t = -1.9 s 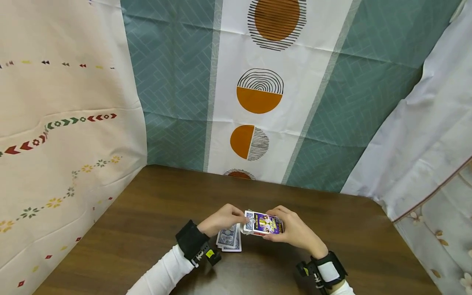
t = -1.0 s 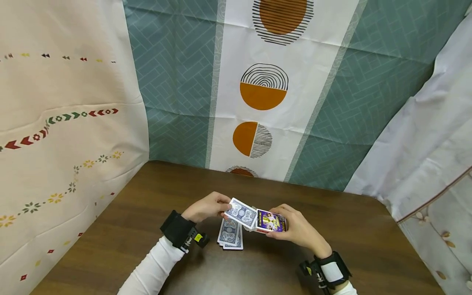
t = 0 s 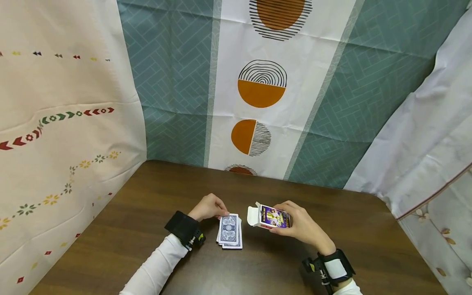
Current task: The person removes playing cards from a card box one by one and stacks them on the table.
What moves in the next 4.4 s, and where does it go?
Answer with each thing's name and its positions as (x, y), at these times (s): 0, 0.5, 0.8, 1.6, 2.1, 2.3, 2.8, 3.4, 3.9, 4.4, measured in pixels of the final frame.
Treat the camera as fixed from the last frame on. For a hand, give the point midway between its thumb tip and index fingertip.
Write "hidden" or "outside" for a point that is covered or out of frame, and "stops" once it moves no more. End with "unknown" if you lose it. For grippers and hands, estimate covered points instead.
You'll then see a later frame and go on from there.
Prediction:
blue-backed playing card: hidden hidden hidden hidden hidden hidden hidden hidden (246, 211) (235, 208)
left hand: (225, 215) (226, 217) (225, 218) (240, 237) (235, 246) (235, 246) (249, 220) (250, 223) (234, 211) (225, 200)

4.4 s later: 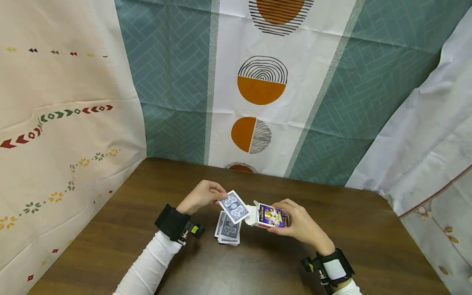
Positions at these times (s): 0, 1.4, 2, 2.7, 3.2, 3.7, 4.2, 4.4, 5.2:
blue-backed playing card: (234, 206) (228, 224) (227, 228) (227, 228) (227, 228) (227, 228) hidden hidden hidden
blue-backed playing card: hidden hidden hidden hidden (250, 210) (238, 209) (226, 220) (227, 222) (229, 223)
left hand: (224, 198) (228, 212) (253, 216) (253, 220) (243, 213) (230, 202) (222, 207) (222, 208) (222, 211)

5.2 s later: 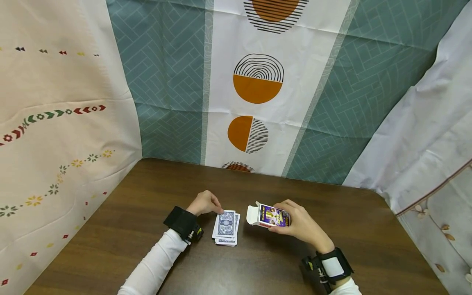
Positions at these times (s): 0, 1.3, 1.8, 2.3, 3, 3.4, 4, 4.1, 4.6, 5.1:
blue-backed playing card: hidden (249, 218) (244, 213) (234, 210) (221, 222) (224, 224) stops
left hand: (219, 212) (248, 222) (238, 214) (225, 204) (222, 208) (225, 209) (225, 210) (225, 210) (237, 210) (249, 222)

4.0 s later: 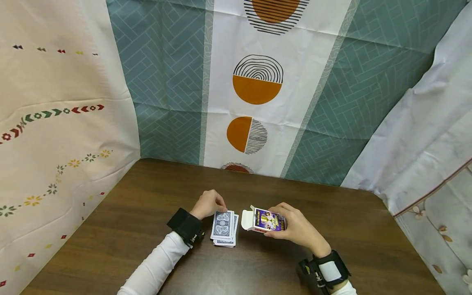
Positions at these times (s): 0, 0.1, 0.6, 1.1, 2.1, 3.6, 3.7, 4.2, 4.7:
blue-backed playing card: hidden hidden hidden hidden (245, 211) (223, 219) (223, 220) (222, 223) (223, 227)
left hand: (224, 210) (224, 211) (236, 211) (247, 223) (232, 210) (222, 206) (222, 207) (223, 210) (241, 210)

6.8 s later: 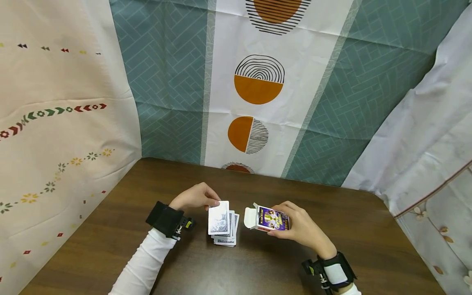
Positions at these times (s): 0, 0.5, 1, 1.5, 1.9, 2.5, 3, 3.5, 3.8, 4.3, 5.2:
blue-backed playing card: (218, 218) (221, 224) (222, 225) (223, 225) (223, 227) (223, 227) (223, 227) (223, 227) (223, 227) (223, 227) hidden
blue-backed playing card: hidden hidden hidden hidden hidden hidden (250, 217) (245, 211) (240, 207) (225, 207) (221, 221)
left hand: (217, 205) (219, 212) (221, 212) (220, 213) (240, 214) (250, 225) (247, 221) (235, 212) (228, 203) (215, 198) (214, 211)

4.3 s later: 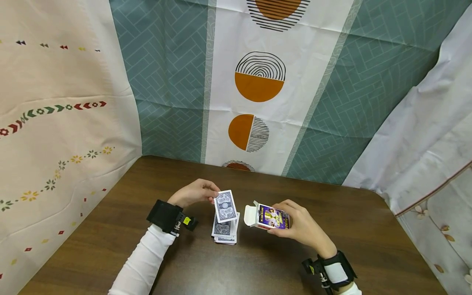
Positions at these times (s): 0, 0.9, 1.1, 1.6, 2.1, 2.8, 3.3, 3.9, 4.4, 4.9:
blue-backed playing card: (225, 206) (221, 219) (221, 219) (221, 223) (221, 223) (221, 223) (221, 223) (221, 223) (221, 223) hidden
blue-backed playing card: hidden hidden hidden hidden hidden (250, 216) (245, 211) (241, 207) (229, 207) (223, 219)
left hand: (216, 196) (215, 210) (215, 207) (248, 219) (249, 222) (248, 218) (236, 211) (230, 202) (220, 195) (217, 204)

